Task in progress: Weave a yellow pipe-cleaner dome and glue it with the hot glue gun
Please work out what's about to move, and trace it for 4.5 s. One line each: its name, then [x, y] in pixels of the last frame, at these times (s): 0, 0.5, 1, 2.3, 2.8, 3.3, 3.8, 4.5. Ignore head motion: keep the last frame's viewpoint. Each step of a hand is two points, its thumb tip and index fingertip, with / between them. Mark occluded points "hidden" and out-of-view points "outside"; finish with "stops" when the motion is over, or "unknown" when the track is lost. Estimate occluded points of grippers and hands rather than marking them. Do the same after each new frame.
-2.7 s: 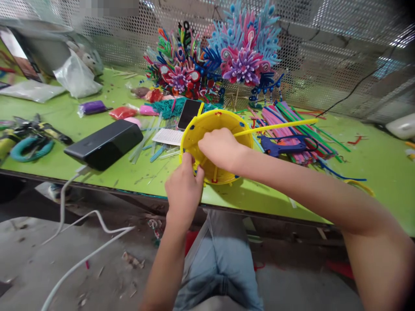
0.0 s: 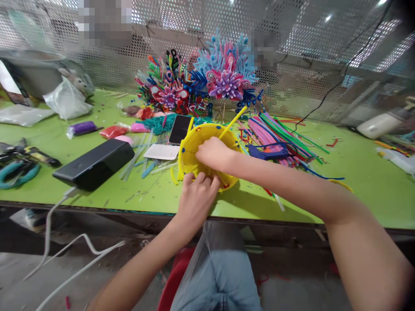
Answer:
yellow pipe-cleaner dome: [209, 156] [209, 157] [206, 154] [210, 158] [211, 158] [209, 158] [210, 160] [219, 149]
left hand: [209, 182]/[213, 178] [210, 185]/[214, 182] [205, 183]/[211, 180] [209, 157]/[206, 159] [211, 158]/[206, 159] [210, 159]/[207, 158] [203, 133]/[210, 133] [203, 115]/[202, 118]
right hand: [202, 156]/[205, 160] [202, 156]/[207, 161] [216, 163]/[212, 162] [219, 191]/[215, 190] [218, 193]/[215, 192] [217, 193]/[215, 191] [219, 194]/[215, 192] [236, 175]/[225, 176]

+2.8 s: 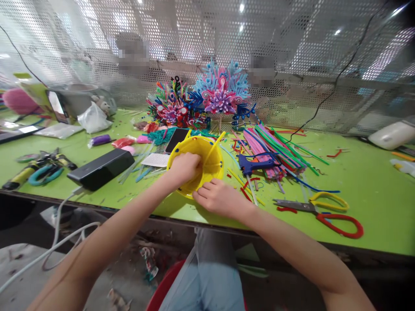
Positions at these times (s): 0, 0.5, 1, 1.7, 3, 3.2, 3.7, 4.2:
yellow pipe-cleaner dome: [196, 166] [196, 166] [194, 167] [202, 157] [205, 157] [204, 156] stops
blue hot glue gun: [256, 163] [256, 163] [256, 163] [256, 163] [261, 151] [273, 136] [276, 139] [274, 142]
left hand: [198, 166]/[195, 167] [197, 166]/[196, 166] [180, 143]/[189, 143] [185, 128]/[188, 130] [214, 143]/[213, 138] [230, 137]/[230, 132] [249, 130]/[250, 123] [247, 132]/[250, 131]
right hand: [199, 199]/[198, 198] [198, 199]/[198, 197] [200, 200]/[198, 198] [217, 182]/[208, 183] [264, 161]/[261, 159] [271, 149]/[270, 150] [269, 151]/[266, 150] [267, 153]/[266, 154]

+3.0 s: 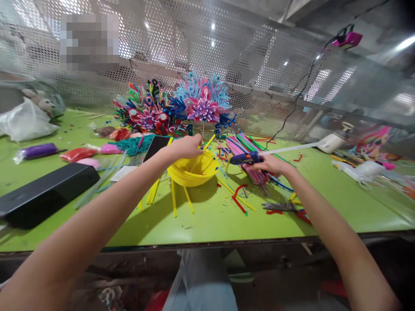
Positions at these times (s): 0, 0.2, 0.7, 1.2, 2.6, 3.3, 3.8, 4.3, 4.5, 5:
yellow pipe-cleaner dome: [193, 167] [193, 167] [191, 165] [191, 165] [192, 168] [190, 181] [195, 182] stops
blue hot glue gun: [247, 159] [258, 146] [262, 149] [260, 152] [261, 151] [222, 173] [217, 173] [218, 177] [218, 179] [214, 188]
left hand: [202, 152]/[201, 147] [221, 147]/[219, 141] [238, 140]/[238, 134] [236, 142]/[238, 141] [218, 150]/[214, 151] [189, 211]/[189, 213] [195, 218]/[196, 218] [194, 222]/[186, 228] stops
right hand: [251, 169]/[248, 166] [257, 157]/[256, 159] [257, 159]/[254, 159] [256, 162]/[254, 163] [254, 159]/[254, 162] [221, 181]/[226, 179] [218, 178]/[223, 179] [220, 181]/[224, 182] [219, 179]/[223, 181] [215, 177]/[221, 184]

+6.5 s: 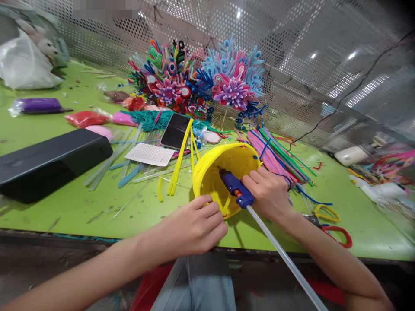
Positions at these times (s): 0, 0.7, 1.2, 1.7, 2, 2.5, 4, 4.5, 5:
blue hot glue gun: [237, 188] [250, 182] [241, 185] [240, 184] [243, 183] [248, 181] [257, 179] [262, 181] [271, 185]
right hand: [243, 180]/[247, 189] [250, 178]/[253, 183] [247, 178]/[251, 187] [247, 177]/[251, 186] [250, 176]/[253, 186] [255, 173]/[259, 184] [266, 172]/[267, 184] [268, 174]/[271, 185] [274, 174]/[278, 187]

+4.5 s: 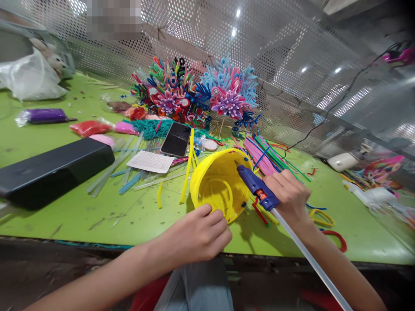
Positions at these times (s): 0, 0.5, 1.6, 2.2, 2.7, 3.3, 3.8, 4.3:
yellow pipe-cleaner dome: [221, 185] [221, 185] [220, 182] [218, 174] [223, 181] [223, 183] stops
blue hot glue gun: [257, 187] [266, 190] [264, 168] [257, 177] [270, 186] stops
left hand: [228, 233]/[220, 235] [227, 233]/[220, 235] [218, 224]/[229, 223] [209, 143]/[207, 151] [222, 156]/[229, 153] [216, 161]/[231, 160] [215, 159]/[227, 160] [218, 161]/[230, 160]
right hand: [263, 179]/[266, 190] [268, 179]/[272, 192] [272, 175]/[270, 166] [263, 189]/[258, 180] [259, 184]/[251, 183] [225, 190]/[220, 189] [229, 194]/[223, 194] [223, 191]/[218, 191]

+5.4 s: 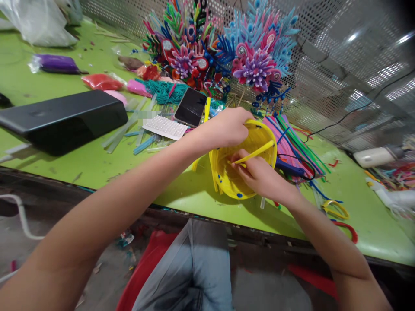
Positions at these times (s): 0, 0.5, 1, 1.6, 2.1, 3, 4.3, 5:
right hand: [234, 165]/[231, 167] [231, 168]/[229, 166] [238, 169]/[235, 171] [235, 171]/[230, 173] [232, 172]/[230, 174] [235, 170]/[230, 167] [235, 174]/[229, 176] [231, 176]/[229, 176]

